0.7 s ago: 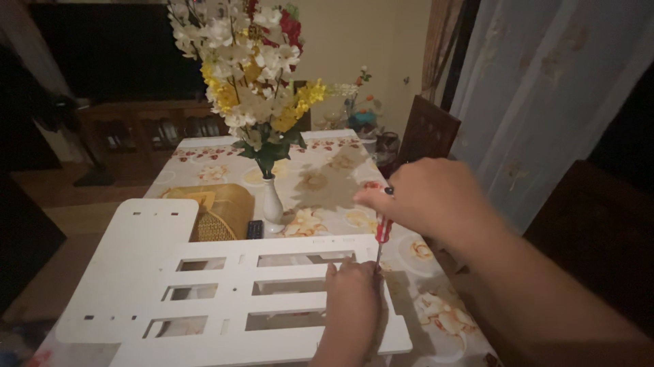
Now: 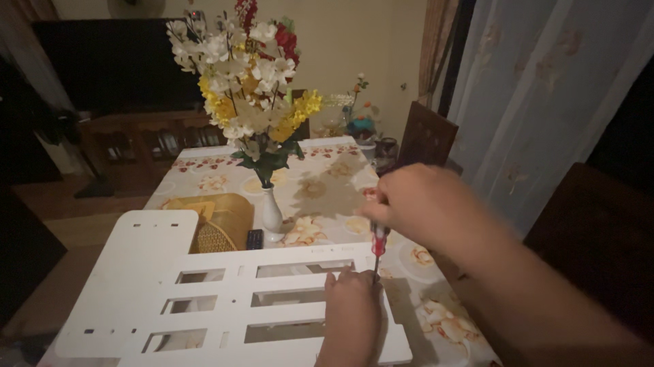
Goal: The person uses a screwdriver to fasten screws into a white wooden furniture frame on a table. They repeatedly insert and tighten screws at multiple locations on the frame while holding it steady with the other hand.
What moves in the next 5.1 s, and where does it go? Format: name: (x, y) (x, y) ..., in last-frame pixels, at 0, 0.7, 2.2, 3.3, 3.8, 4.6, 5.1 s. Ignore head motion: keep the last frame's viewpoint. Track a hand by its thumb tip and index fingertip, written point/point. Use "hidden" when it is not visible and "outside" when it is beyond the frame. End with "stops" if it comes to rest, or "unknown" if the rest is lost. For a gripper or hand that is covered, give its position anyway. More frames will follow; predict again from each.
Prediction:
right hand: (370, 211)/(393, 209) (385, 222)/(371, 204) (378, 236)/(361, 197) (373, 213)/(390, 208) (380, 233)/(364, 198) (393, 232)/(374, 208) (365, 198)/(405, 211)

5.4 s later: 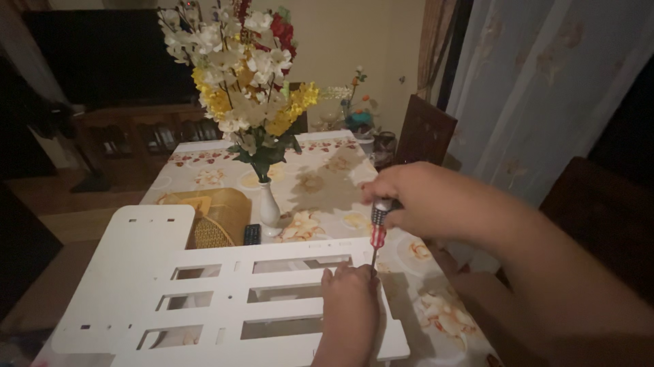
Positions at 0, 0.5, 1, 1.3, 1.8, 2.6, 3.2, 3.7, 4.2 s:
right hand: (390, 231)/(372, 206) (362, 201)/(396, 216) (380, 216)/(373, 196) (361, 191)/(397, 204) (376, 212)/(366, 194) (403, 211)/(382, 197) (366, 197)/(410, 200) (367, 202)/(382, 197) (358, 213)/(349, 178)

